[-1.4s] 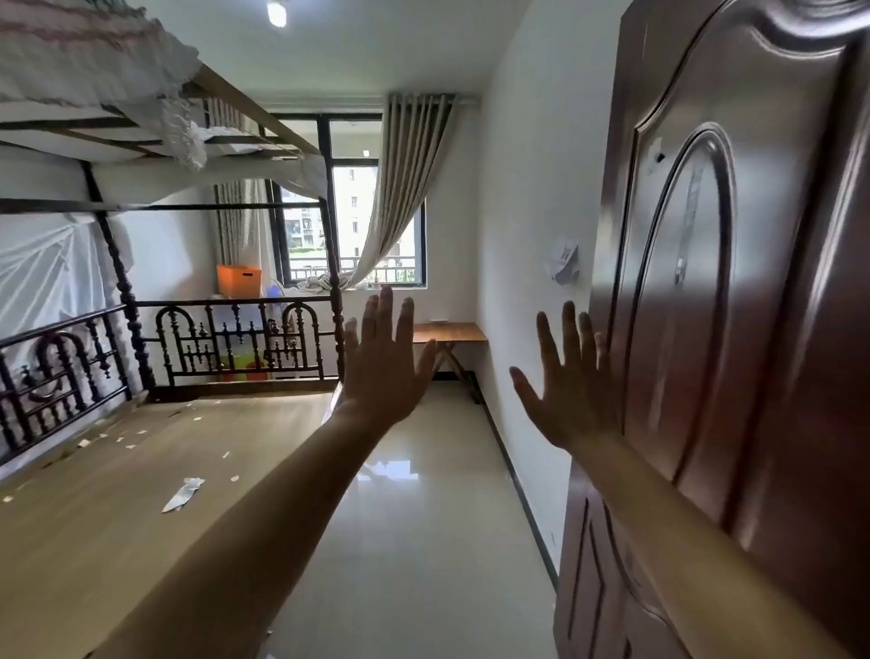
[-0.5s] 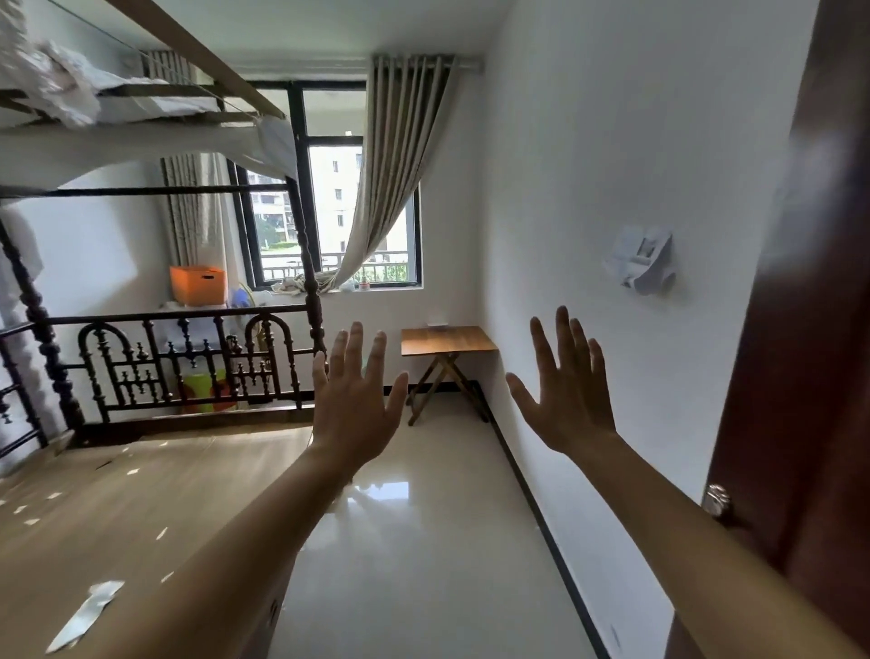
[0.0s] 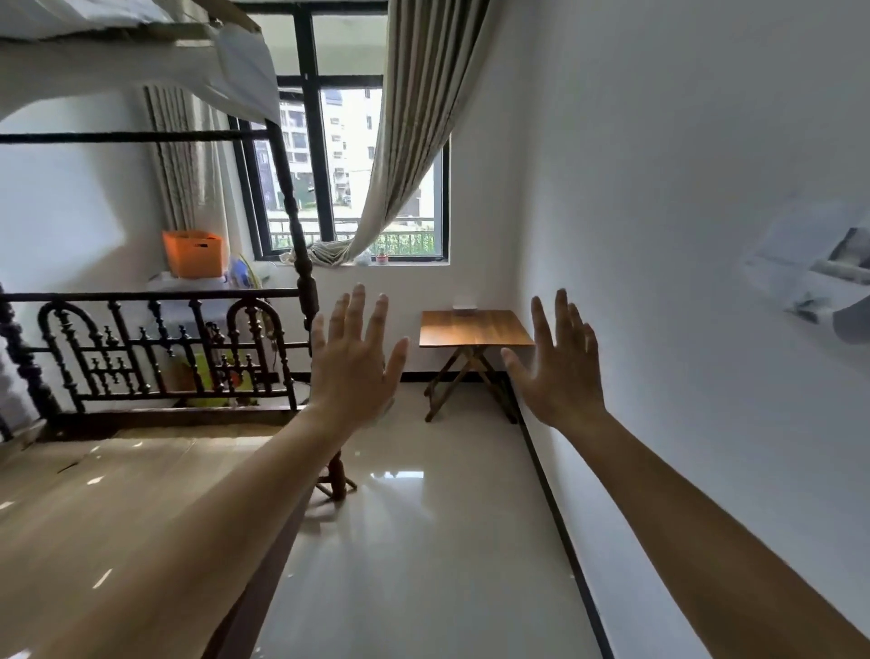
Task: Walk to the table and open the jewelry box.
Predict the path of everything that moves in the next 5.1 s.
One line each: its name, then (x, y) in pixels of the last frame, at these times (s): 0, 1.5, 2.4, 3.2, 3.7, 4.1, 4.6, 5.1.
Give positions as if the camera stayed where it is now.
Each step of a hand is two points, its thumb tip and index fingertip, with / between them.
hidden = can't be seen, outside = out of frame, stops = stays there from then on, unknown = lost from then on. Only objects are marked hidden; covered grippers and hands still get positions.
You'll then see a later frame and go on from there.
left hand: (402, 344)/(378, 302) (390, 250)/(383, 243) (439, 241)/(439, 237) (460, 301)/(466, 300) (456, 316)/(462, 314) (446, 313)/(452, 310) (460, 312)/(465, 308) (441, 314)/(450, 314)
right hand: (507, 351)/(538, 300) (416, 258)/(423, 246) (457, 252)/(467, 245) (469, 307)/(481, 306) (464, 319)/(475, 319) (447, 321)/(457, 323) (448, 322)/(459, 323) (445, 322)/(454, 315)

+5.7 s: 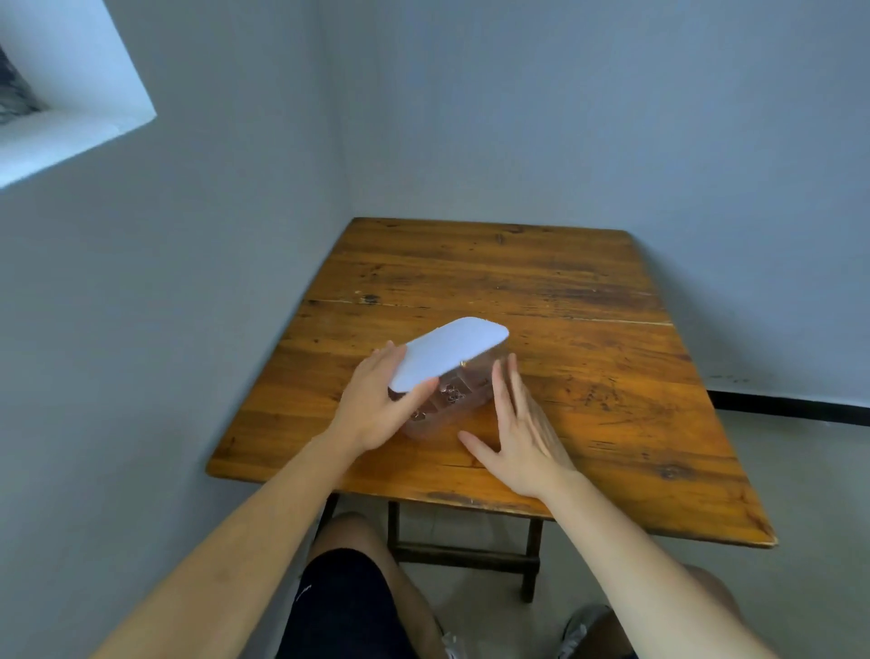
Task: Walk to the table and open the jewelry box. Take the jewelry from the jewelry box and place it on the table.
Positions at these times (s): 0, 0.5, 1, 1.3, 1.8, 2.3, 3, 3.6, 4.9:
clear plastic jewelry box with white lid: (450, 370) (426, 351) stops
silver link bracelet with pale charm: hidden (409, 406) (409, 406) (409, 406) (412, 406) (420, 403) (412, 370) (567, 338) (557, 434)
chunky silver bracelet with pale bead: hidden (447, 388) (447, 388) (447, 388) (442, 387) (441, 392) (477, 336) (638, 366) (645, 447)
left hand: (434, 377)/(405, 341) (387, 283)/(348, 289) (405, 328)/(368, 314) (405, 343)/(374, 320) (420, 402)/(420, 382) (421, 406)/(423, 401) (421, 332)/(426, 335) (568, 312)/(570, 317) (411, 358)/(409, 345)
right hand: (460, 432)/(500, 360) (457, 436)/(478, 366) (456, 434)/(475, 365) (460, 428)/(488, 362) (442, 378)/(441, 370) (434, 387)/(439, 380) (482, 317)/(479, 318) (652, 344)/(643, 348) (492, 371)/(491, 351)

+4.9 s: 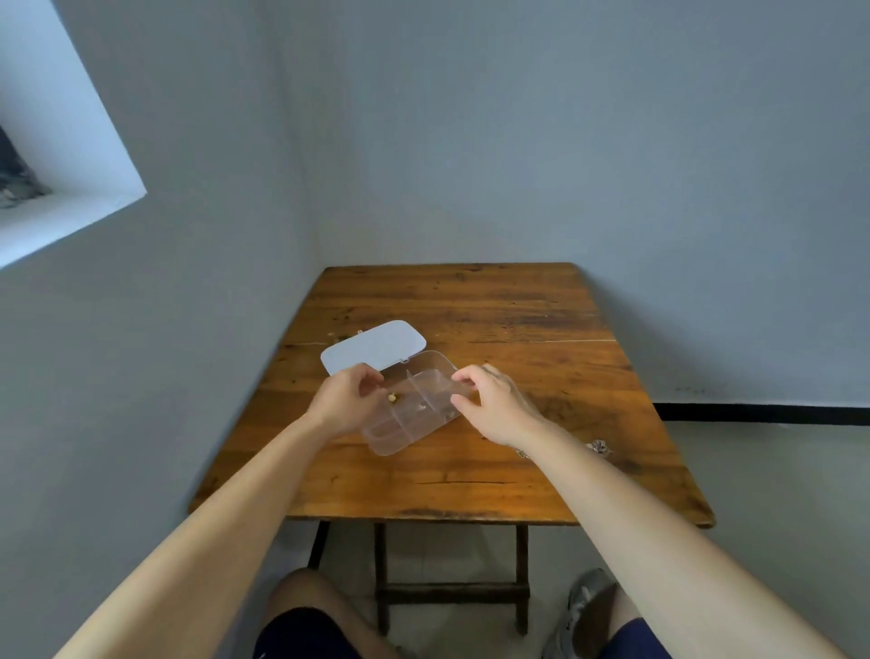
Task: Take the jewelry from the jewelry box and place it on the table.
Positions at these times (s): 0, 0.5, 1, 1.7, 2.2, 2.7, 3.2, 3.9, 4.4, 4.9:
thin silver chain necklace: hidden hidden hidden (374, 407) (369, 396) (400, 356) (515, 320) (537, 403) (529, 408) (529, 408)
gold necklace with red pendant: (393, 398) (393, 398) (393, 398) (391, 404) (397, 402) (464, 335) (595, 323) (610, 406) (603, 424) (603, 424)
left hand: (381, 387)/(379, 376) (374, 418)/(375, 411) (376, 417)/(380, 399) (371, 418)/(379, 404) (370, 401)/(372, 380) (401, 332)/(401, 314) (509, 281)/(513, 262) (532, 399)/(540, 385) (502, 370)/(499, 358) (443, 418)/(437, 402)
right hand: (454, 392)/(453, 374) (402, 405)/(392, 380) (387, 411)/(379, 387) (386, 410)/(390, 398) (398, 404)/(398, 394) (466, 321)/(469, 316) (609, 278)/(612, 274) (609, 372)/(613, 367) (566, 379)/(566, 369) (466, 432)/(464, 400)

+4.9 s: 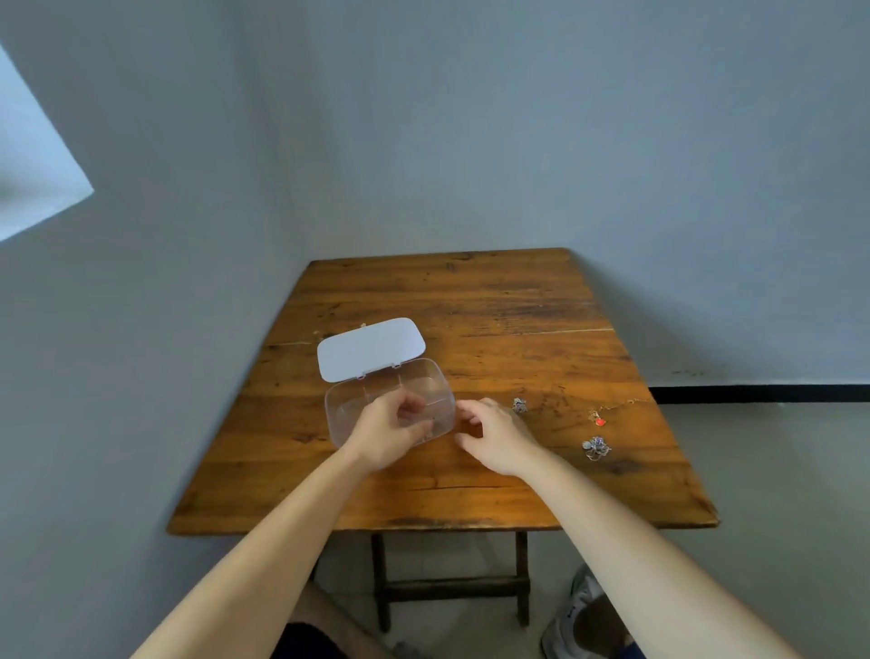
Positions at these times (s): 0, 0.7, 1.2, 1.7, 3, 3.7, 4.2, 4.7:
fine necklace with small pale pendant: hidden (430, 427) (419, 415) (436, 336) (519, 377) (519, 370) stops
left hand: (432, 420)/(425, 402) (438, 430)/(444, 427) (437, 426)/(431, 419) (452, 340)/(443, 339) (522, 381)/(514, 375) (530, 397)/(514, 385) (527, 399)/(522, 394) (510, 402)/(513, 403)
right hand: (457, 433)/(455, 398) (459, 430)/(459, 398) (458, 432)/(456, 399) (494, 408)/(494, 377) (537, 425)/(544, 409) (602, 404)/(637, 394) (590, 411)/(596, 407) (588, 409)/(593, 410)

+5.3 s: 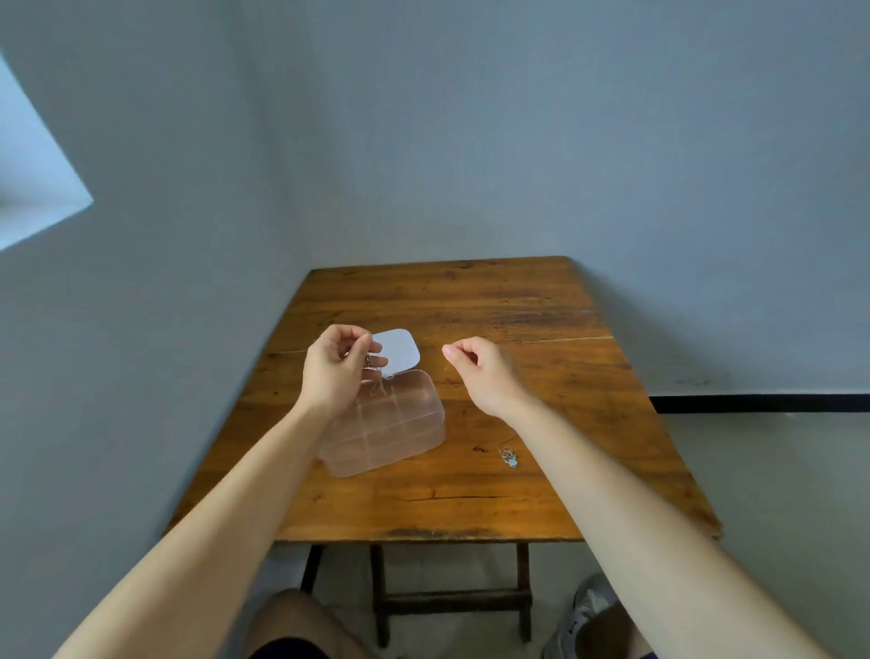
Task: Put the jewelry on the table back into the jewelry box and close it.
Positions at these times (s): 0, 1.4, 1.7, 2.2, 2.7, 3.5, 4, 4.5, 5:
silver link bracelet with pale charm: (510, 458) (510, 458) (510, 458) (506, 452) (504, 451) (379, 375) (382, 426) (383, 440) (383, 454)
chunky silver bracelet with pale bead: (595, 456) (595, 456) (595, 456) (590, 460) (575, 457) (451, 350) (427, 417) (429, 429) (429, 429)
thin silver chain necklace: (379, 375) (373, 413) stops
gold necklace with red pendant: (446, 364) (414, 404) stops
left hand: (363, 337)/(367, 338) (509, 430)/(512, 412) (527, 459)/(510, 421) (517, 447)/(505, 436) (505, 438)/(501, 440) (355, 330)/(353, 335) (383, 412)/(378, 411) (420, 387)/(416, 376) (523, 406)/(505, 377)
right hand: (449, 345)/(449, 346) (585, 425)/(581, 420) (577, 462)/(609, 442) (577, 461)/(592, 451) (574, 462)/(580, 464) (448, 348)/(453, 352) (424, 402)/(425, 407) (483, 394)/(481, 383) (567, 426)/(571, 410)

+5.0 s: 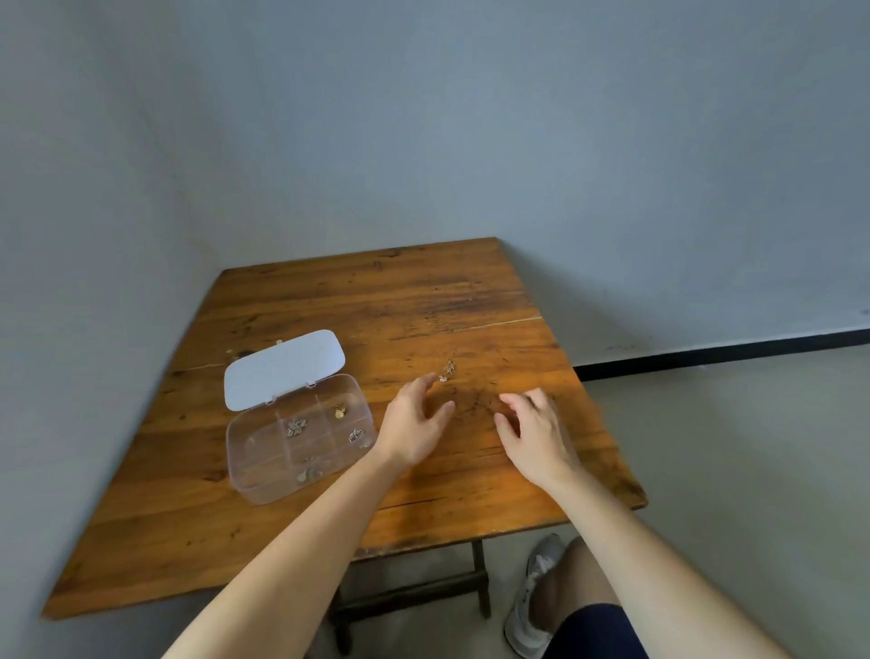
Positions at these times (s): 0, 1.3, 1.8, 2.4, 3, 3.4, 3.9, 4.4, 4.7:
fine necklace with small pale pendant: (447, 371) (433, 405) (387, 324) (474, 283) (451, 309) stops
left hand: (452, 400)/(434, 371) (423, 402)/(430, 400) (378, 320)/(383, 319) (463, 281)/(466, 279) (422, 282)/(413, 264) (267, 365)/(232, 348) (247, 361)/(210, 364) (227, 356)/(183, 338) (217, 394)/(187, 369)
right hand: (499, 414)/(503, 397) (496, 414)/(500, 397) (487, 402)/(493, 380) (474, 359)/(485, 346) (467, 362)/(482, 346) (343, 377)/(375, 355) (307, 460)/(356, 370) (296, 465)/(363, 355) (285, 416)/(344, 313)

